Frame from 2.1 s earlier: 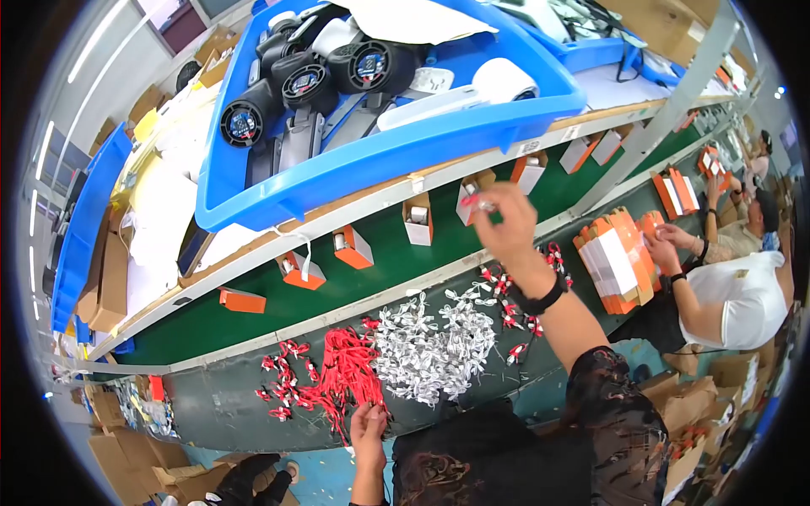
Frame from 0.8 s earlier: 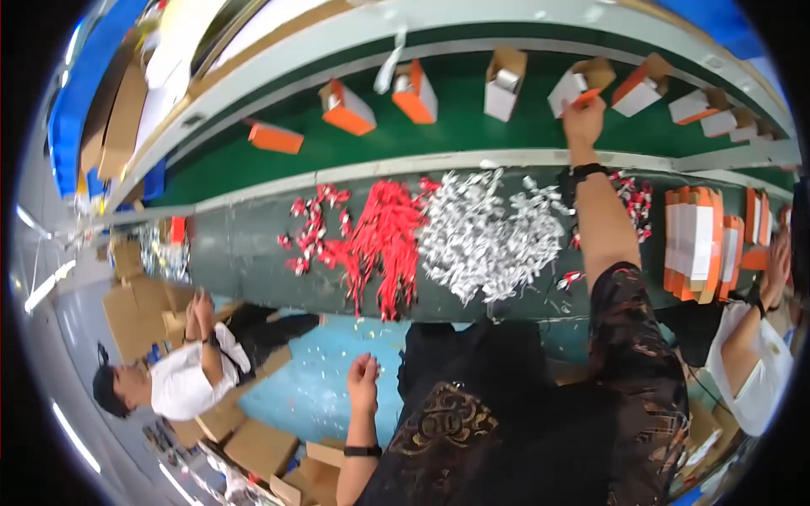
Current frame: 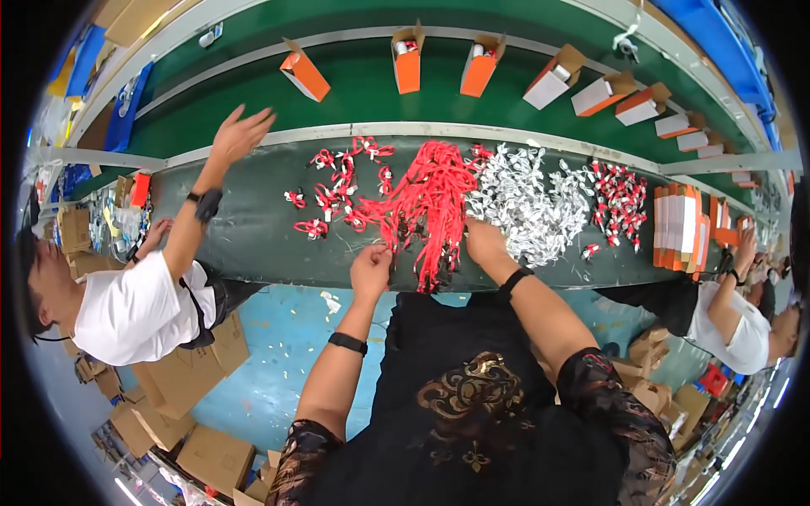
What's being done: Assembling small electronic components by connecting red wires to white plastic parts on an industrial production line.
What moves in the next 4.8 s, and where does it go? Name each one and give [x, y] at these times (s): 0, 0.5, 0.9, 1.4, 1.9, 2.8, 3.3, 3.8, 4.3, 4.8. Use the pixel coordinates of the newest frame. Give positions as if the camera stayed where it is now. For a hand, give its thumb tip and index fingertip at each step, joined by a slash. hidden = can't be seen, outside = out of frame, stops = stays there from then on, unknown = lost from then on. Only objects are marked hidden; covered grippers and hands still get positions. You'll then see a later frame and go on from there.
coiled white cable: hidden [507, 262] [536, 273] [539, 252] hidden hidden hidden hidden hidden hidden
red lanyard: hidden hidden [413, 178] [416, 193] [432, 238] [506, 242] [570, 223] [557, 214] [487, 230] [566, 260]
left hand: [388, 251]/[383, 250] [381, 179]/[364, 177] [416, 172]/[409, 170] [389, 183]/[399, 182] [353, 243]/[395, 220] [480, 245]/[445, 195] [543, 240]/[527, 249] [585, 241]/[556, 234] [397, 223]/[408, 241] [567, 301]/[577, 219]
right hand: [467, 236]/[468, 223] [510, 265]/[504, 265] [538, 279]/[533, 275] [525, 259]/[524, 249] [468, 222]/[467, 222] [571, 287]/[580, 306] [597, 206]/[610, 236] [482, 270]/[463, 217] [549, 212]/[551, 237] [552, 276]/[560, 282]

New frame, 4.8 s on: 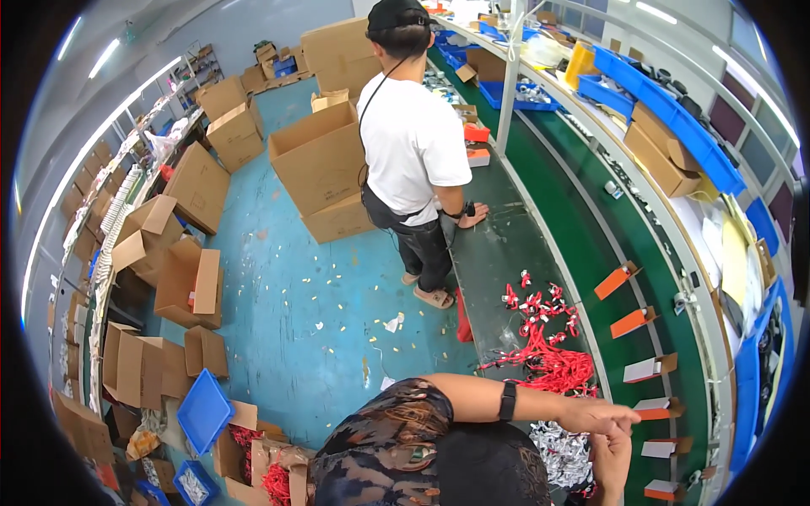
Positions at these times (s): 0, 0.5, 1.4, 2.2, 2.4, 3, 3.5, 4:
coiled white cable: hidden hidden [595, 396] [562, 424] [594, 407] [613, 416] [586, 418] hidden
red lanyard: [616, 423] [604, 429] [588, 404] [563, 431] [587, 411] [610, 413] [592, 410] hidden
left hand: [613, 425]/[633, 415] [604, 422]/[593, 436] [585, 405]/[581, 411] [567, 410]/[565, 414] [575, 417]/[579, 416] [597, 414]/[602, 411] [585, 415]/[589, 415] [602, 414]/[622, 404]
right hand: [600, 427]/[593, 439] [617, 424]/[610, 433] [593, 407]/[598, 398] [576, 436]/[577, 430] [589, 421]/[593, 418] [612, 421]/[617, 418] [592, 426]/[597, 417] [613, 407]/[613, 398]

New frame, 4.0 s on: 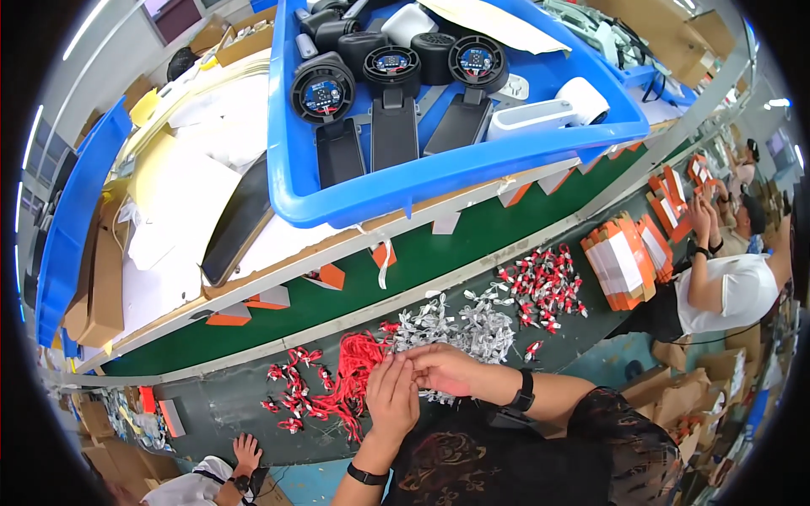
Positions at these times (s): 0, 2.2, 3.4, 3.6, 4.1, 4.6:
coiled white cable: hidden hidden [486, 402] [460, 405] hidden hidden
red lanyard: hidden hidden [351, 397] [323, 437] [313, 503] [341, 490]
left hand: [416, 383]/[405, 363] outside [351, 399]/[349, 399] [320, 443]/[320, 441] outside [377, 467]/[382, 435]
right hand: [410, 363]/[397, 358] [394, 222]/[405, 210] [485, 407]/[486, 401] [461, 406]/[460, 400] [359, 475]/[327, 453] outside

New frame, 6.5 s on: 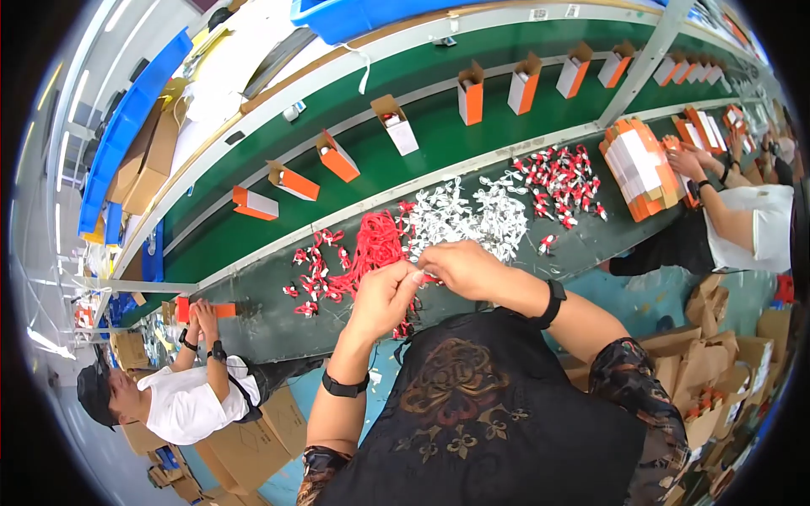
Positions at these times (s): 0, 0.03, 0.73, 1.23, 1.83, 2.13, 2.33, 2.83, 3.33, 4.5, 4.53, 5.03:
coiled white cable: [420, 276] [419, 276] [434, 258] [437, 273] [440, 291] [416, 241] [414, 238] hidden hidden hidden hidden hidden
red lanyard: [425, 276] [423, 276] [430, 281] [429, 275] [430, 286] [422, 247] [417, 240] hidden hidden hidden hidden hidden
coiled white cable: hidden hidden hidden hidden hidden hidden hidden hidden hidden [463, 232] [468, 228] [516, 272]
left hand: [421, 277]/[418, 282] [417, 273]/[415, 279] [426, 273]/[443, 281] [422, 281]/[415, 280] [431, 283]/[423, 278] [409, 246]/[417, 243] [399, 239]/[420, 237] [407, 238]/[438, 246] [380, 277]/[392, 276] [389, 300]/[380, 298] [390, 297]/[379, 295] [393, 257]/[380, 262]
right hand: [435, 257]/[430, 252] [433, 264]/[429, 259] [438, 253]/[433, 250] [446, 272]/[448, 267] [444, 289]/[443, 289] [429, 238]/[425, 235] [432, 254]/[423, 240] [429, 246]/[423, 238] [435, 86]/[432, 80] [459, 232]/[463, 230] [465, 231]/[469, 229] [512, 270]/[514, 272]

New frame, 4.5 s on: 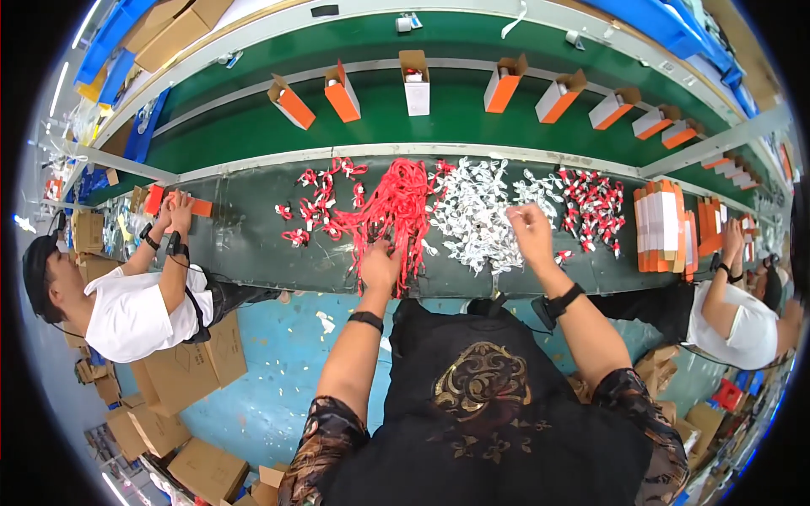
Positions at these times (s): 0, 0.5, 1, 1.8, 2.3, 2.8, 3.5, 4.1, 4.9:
coiled white cable: [516, 215] [548, 274] [528, 260] [519, 207] [530, 222] [529, 209] [527, 185] [598, 145] [548, 163]
red lanyard: hidden [395, 208] [362, 179] [479, 219] [485, 227] [492, 226] [488, 167] [570, 174] [536, 183]
left hand: [400, 252]/[389, 246] [418, 212]/[402, 213] [331, 157]/[345, 166] [436, 232]/[424, 220] [437, 226]/[424, 228] [514, 221]/[520, 199] [440, 173]/[437, 147] [469, 222]/[473, 216] [427, 204]/[426, 207]
right hand: [513, 217]/[516, 216] [545, 271]/[546, 273] [522, 257]/[520, 257] [523, 234]/[512, 242] [533, 223]/[522, 230] [458, 257]/[467, 187] [527, 198]/[513, 204] [613, 149]/[602, 146] [554, 159]/[542, 160]

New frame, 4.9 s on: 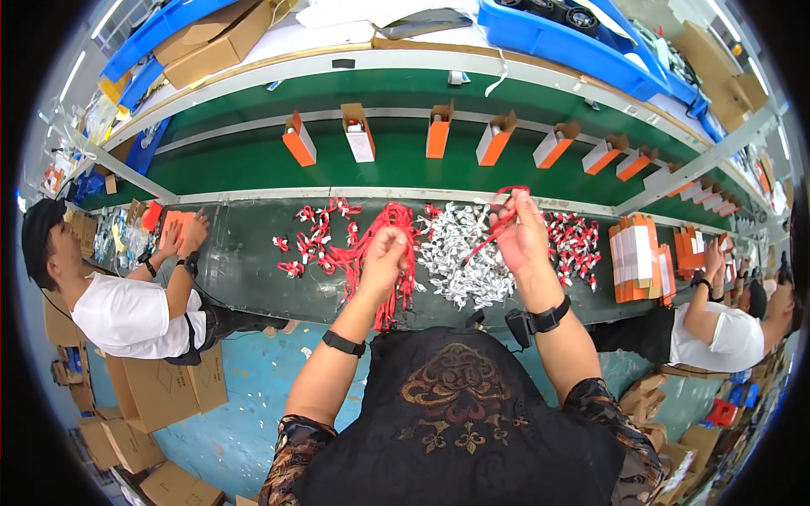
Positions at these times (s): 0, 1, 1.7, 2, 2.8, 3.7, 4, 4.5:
coiled white cable: [513, 199] [487, 262] [500, 233] [483, 269] [463, 259] [444, 240] hidden hidden
red lanyard: [502, 218] [473, 260] [499, 246] [479, 276] [455, 255] [455, 252] [435, 236] hidden
left hand: [405, 239]/[404, 242] [460, 254]/[468, 249] [491, 268]/[497, 275] [468, 249]/[473, 257] [445, 237]/[443, 243] [438, 234]/[451, 233] [424, 236]/[436, 229] [419, 237]/[422, 219]
right hand: [518, 195]/[508, 197] [493, 270]/[490, 256] [505, 239]/[509, 233] [492, 282]/[486, 289] [469, 263]/[466, 270] [458, 247]/[454, 249] [443, 261]/[442, 250] [430, 240]/[415, 222]

